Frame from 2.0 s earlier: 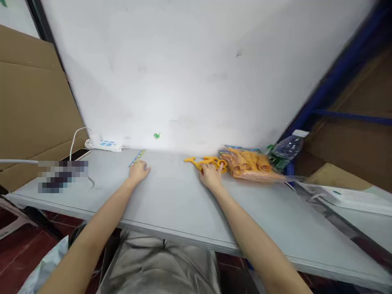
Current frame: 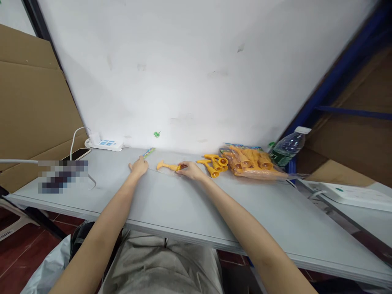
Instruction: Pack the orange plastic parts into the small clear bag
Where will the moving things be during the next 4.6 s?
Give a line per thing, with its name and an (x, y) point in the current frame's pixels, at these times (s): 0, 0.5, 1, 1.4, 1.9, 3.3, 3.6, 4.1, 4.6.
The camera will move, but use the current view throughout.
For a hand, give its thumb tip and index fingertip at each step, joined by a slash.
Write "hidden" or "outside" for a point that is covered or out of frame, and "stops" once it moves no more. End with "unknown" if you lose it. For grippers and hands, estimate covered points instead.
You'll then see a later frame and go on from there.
orange plastic part: (170, 167) (162, 166) (160, 165) (159, 168) (155, 166) (155, 166) (155, 166) (159, 169) (163, 174)
orange plastic part: (219, 160) (219, 160) (219, 160) (219, 160) (216, 158) (216, 150) (191, 160) (179, 166) (171, 165)
left hand: (144, 161)/(144, 159) (143, 160)/(145, 157) (145, 159)/(149, 156) (149, 160)/(154, 159) (147, 162)/(149, 159) (147, 163)/(149, 160) (145, 163)/(147, 159) (152, 165)/(155, 165) (158, 167)/(160, 164)
right hand: (177, 172)/(176, 167) (170, 170)/(170, 165) (164, 170)/(164, 164) (165, 171)/(164, 167) (216, 158)/(218, 152) (216, 156)/(219, 151) (199, 162)/(198, 158) (182, 170)/(182, 164) (175, 172)/(173, 167)

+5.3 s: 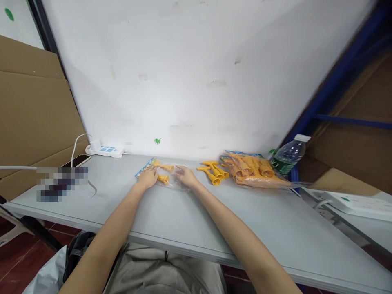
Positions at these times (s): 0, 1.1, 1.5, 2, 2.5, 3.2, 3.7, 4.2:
orange plastic part: (162, 178) (151, 174) (151, 175) (154, 178) (164, 184) (164, 183) (164, 183) hidden
orange plastic part: (163, 166) (153, 164) (154, 164) (156, 166) (167, 172) (165, 173) (166, 172) hidden
orange plastic part: (211, 177) (199, 171) (189, 177) (187, 170) (183, 171) (177, 172) (181, 176) (180, 175)
left hand: (156, 172)/(157, 168) (144, 170)/(143, 166) (144, 170)/(144, 166) (148, 172)/(149, 166) (161, 176)/(166, 169) (158, 172)/(160, 165) (158, 171)/(160, 166) unknown
right hand: (174, 173)/(173, 167) (201, 172)/(198, 176) (197, 177)/(192, 175) (194, 175)/(191, 173) (191, 175)/(189, 177) (186, 176)/(181, 176) (186, 175)/(183, 174) (182, 180)/(176, 174)

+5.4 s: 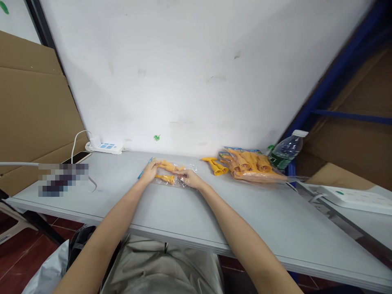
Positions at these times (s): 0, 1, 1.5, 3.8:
orange plastic part: (216, 169) (202, 170) (195, 169) (172, 175)
right hand: (179, 178)/(171, 174) (205, 167)/(198, 165) (196, 173)/(193, 168) (174, 170)/(179, 167)

